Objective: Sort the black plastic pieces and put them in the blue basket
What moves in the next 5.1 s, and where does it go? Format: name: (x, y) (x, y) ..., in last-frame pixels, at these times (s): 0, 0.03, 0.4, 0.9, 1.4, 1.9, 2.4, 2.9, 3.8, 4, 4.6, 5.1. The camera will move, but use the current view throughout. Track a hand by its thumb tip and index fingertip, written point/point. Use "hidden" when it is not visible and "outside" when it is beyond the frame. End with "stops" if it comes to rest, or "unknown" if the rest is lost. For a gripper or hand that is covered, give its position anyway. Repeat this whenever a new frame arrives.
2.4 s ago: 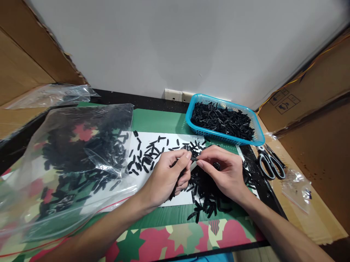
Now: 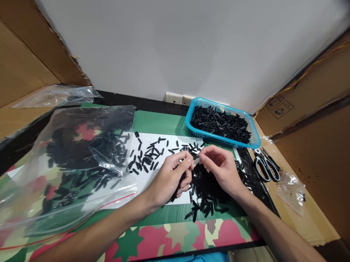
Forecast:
handful of black plastic pieces: (179, 183) (179, 183) (179, 183) (180, 183) (181, 174) (180, 172) (170, 178) (164, 174) (174, 184) (174, 185) (174, 184) (167, 171)
small black plastic piece: (196, 157) (196, 157) (196, 157) (196, 158) (196, 161) (197, 161) (225, 133) hidden hidden hidden hidden hidden
left hand: (195, 155)/(191, 169) (195, 155)/(191, 168) (195, 153)/(190, 171) (194, 154)/(191, 171) (198, 160)/(191, 177) (197, 158)/(192, 175) (183, 146)/(179, 164) (172, 145)/(169, 159) (193, 152)/(183, 172) (196, 156)/(184, 174) (195, 155)/(184, 173) (181, 144)/(174, 158)
right hand: (198, 157)/(199, 159) (198, 157)/(199, 159) (198, 156)/(198, 164) (199, 157)/(201, 166) (196, 161)/(200, 172) (197, 161)/(201, 171) (225, 137)/(226, 132) (172, 196)/(180, 193) (201, 169)/(198, 173) (199, 168)/(196, 170) (201, 166)/(197, 167) (179, 201)/(182, 198)

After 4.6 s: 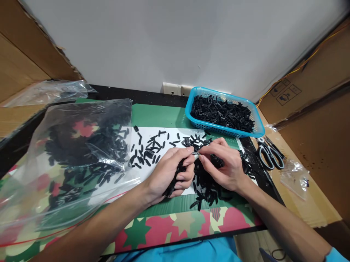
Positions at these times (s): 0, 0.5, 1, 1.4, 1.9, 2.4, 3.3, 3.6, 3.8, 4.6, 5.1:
white nail file: (197, 156) (197, 156) (197, 156) (197, 156) (197, 156) (197, 156) (199, 144) (227, 119) (237, 135) (240, 146) (238, 147)
handful of black plastic pieces: (176, 176) (168, 164) (168, 165) (179, 179) (176, 176) (174, 176) stops
small black plastic piece: hidden hidden hidden (190, 167) (204, 145) (194, 149) (187, 146) (192, 151) stops
left hand: (196, 146)/(186, 164) (181, 135)/(175, 150) (181, 136)/(175, 151) (196, 153)/(189, 167) (194, 147)/(189, 165) (194, 144)/(184, 163) (190, 143)/(179, 161) (192, 145)/(181, 164) (192, 145)/(181, 164) (192, 146)/(179, 167) (191, 145)/(179, 164)
right hand: (202, 156)/(199, 158) (182, 192)/(185, 189) (183, 184)/(185, 184) (193, 172)/(190, 173) (210, 147)/(205, 146) (203, 151)/(196, 152) (211, 141)/(206, 146) (215, 135)/(217, 130) (219, 144)/(219, 134) (212, 154)/(216, 151) (211, 155)/(215, 154)

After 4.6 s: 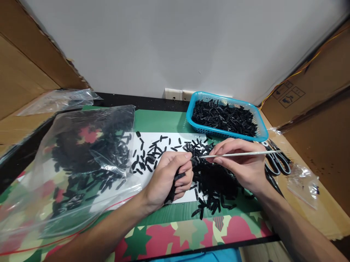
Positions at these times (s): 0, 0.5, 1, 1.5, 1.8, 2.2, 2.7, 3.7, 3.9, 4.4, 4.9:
white nail file: (241, 154) (239, 155) (238, 172) (235, 180) (234, 182) (223, 195) (229, 192) (239, 176) (239, 178) (238, 177) (236, 184)
right hand: (214, 160)/(218, 157) (212, 162)/(217, 160) (206, 169)/(206, 168) (204, 171)/(209, 172) (204, 166)/(209, 172) (205, 171)/(197, 177) (208, 164)/(204, 168) (204, 168)/(206, 168) (203, 169)/(206, 170) (202, 171)/(205, 170) (202, 175)/(205, 178)

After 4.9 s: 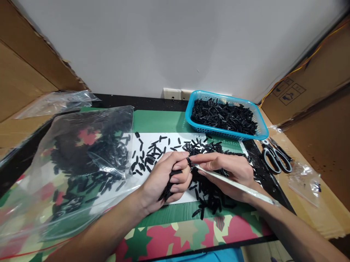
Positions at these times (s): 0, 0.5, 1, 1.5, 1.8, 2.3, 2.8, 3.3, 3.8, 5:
white nail file: (236, 185) (237, 183) (236, 189) (237, 195) (229, 178) (205, 179) stops
handful of black plastic pieces: (170, 186) (168, 185) (171, 185) (173, 188) (171, 184) (171, 188) (173, 186) (179, 182) (182, 187) (180, 186)
small black plastic piece: (189, 161) (189, 160) (192, 158) (196, 158) (194, 157) (195, 159) (197, 160) (210, 141) hidden hidden
left hand: (190, 152)/(176, 170) (188, 151)/(175, 168) (189, 152)/(180, 169) (196, 158)/(184, 175) (192, 155)/(179, 172) (193, 155)/(180, 172) (193, 154)/(185, 172) (193, 152)/(187, 171) (193, 153)/(192, 166) (196, 151)/(191, 172)
right hand: (202, 175)/(205, 178) (202, 173)/(205, 177) (204, 169)/(205, 177) (207, 169)/(205, 179) (209, 155)/(205, 160) (205, 156)/(201, 157) (203, 161)/(200, 164) (219, 143)/(216, 140) (190, 188)/(187, 186) (198, 167)/(198, 159)

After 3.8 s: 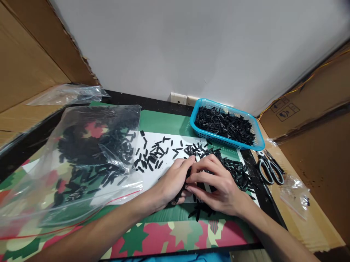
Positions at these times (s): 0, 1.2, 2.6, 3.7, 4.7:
handful of black plastic pieces: (182, 187) (182, 184) (178, 181) (180, 182) (177, 175)
small black plastic piece: hidden (199, 163) (242, 130) hidden hidden
left hand: (194, 156)/(192, 168) (199, 153)/(192, 173) (195, 151)/(193, 174) (197, 154)/(194, 173) (189, 145)/(189, 158)
right hand: (190, 187)/(188, 185) (199, 169)/(200, 161) (240, 133)/(241, 130) (203, 159)/(203, 163) (193, 177)/(191, 176)

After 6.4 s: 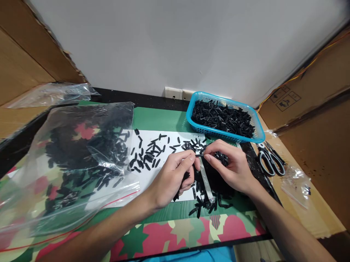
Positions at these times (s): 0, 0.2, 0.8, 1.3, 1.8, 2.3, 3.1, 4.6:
small black plastic piece: (199, 155) (197, 157) (197, 159) (195, 159) (232, 131) hidden hidden hidden
small black plastic piece: hidden hidden hidden hidden hidden (194, 158) (198, 155) (210, 146)
left hand: (197, 153)/(197, 170) (196, 152)/(196, 170) (198, 157)/(192, 170) (196, 156)/(190, 170) (191, 150)/(190, 161) (190, 147)/(200, 150) (193, 151)/(196, 169) (191, 148)/(197, 156)
right hand: (207, 156)/(205, 159) (205, 158)/(202, 160) (204, 161)/(200, 163) (203, 162)/(198, 164) (231, 134)/(231, 135) (198, 161)/(196, 160) (201, 154)/(201, 155) (216, 148)/(211, 147)

